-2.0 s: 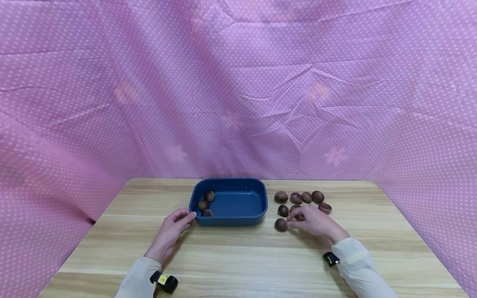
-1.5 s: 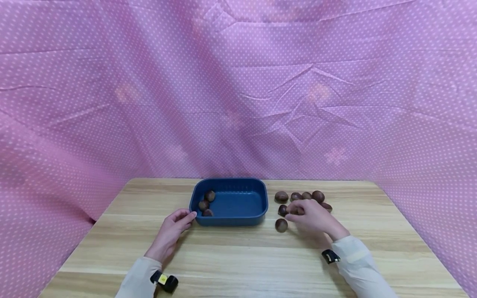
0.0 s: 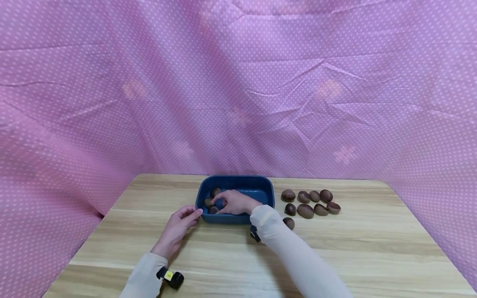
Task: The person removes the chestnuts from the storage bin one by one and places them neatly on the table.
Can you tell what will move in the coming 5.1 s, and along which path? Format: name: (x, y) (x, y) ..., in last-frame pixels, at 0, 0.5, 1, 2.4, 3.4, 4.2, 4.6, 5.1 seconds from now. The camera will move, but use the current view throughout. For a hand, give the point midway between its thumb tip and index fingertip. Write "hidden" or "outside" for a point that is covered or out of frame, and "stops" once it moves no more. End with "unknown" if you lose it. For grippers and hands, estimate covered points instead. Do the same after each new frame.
dark brown chestnut: (213, 210) (213, 210) (214, 210) (223, 198) (296, 210) (307, 223) (308, 226) (309, 228)
right hand: (210, 208) (210, 209) (210, 212) (221, 198) (291, 211) (303, 226) (305, 228) (296, 211)

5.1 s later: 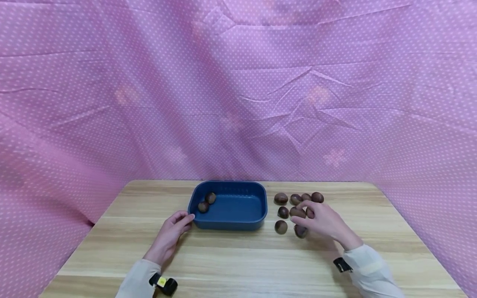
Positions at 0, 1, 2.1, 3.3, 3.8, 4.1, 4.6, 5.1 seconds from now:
brown chestnut: (203, 207) (203, 207) (202, 211) (214, 201) (255, 201) (284, 208) (313, 216) (315, 226)
right hand: (289, 214) (205, 193) (199, 212) (211, 203) (250, 203) (279, 209) (307, 215) (312, 226)

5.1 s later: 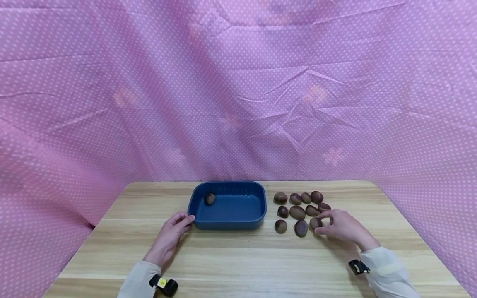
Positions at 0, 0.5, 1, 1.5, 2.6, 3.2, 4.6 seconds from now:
brown chestnut: (209, 199) (209, 199) (209, 199) (209, 199) (208, 200) (205, 204) (245, 182)
right hand: (311, 225) (313, 227) (282, 194) (224, 183) (206, 199) (203, 203) (237, 184)

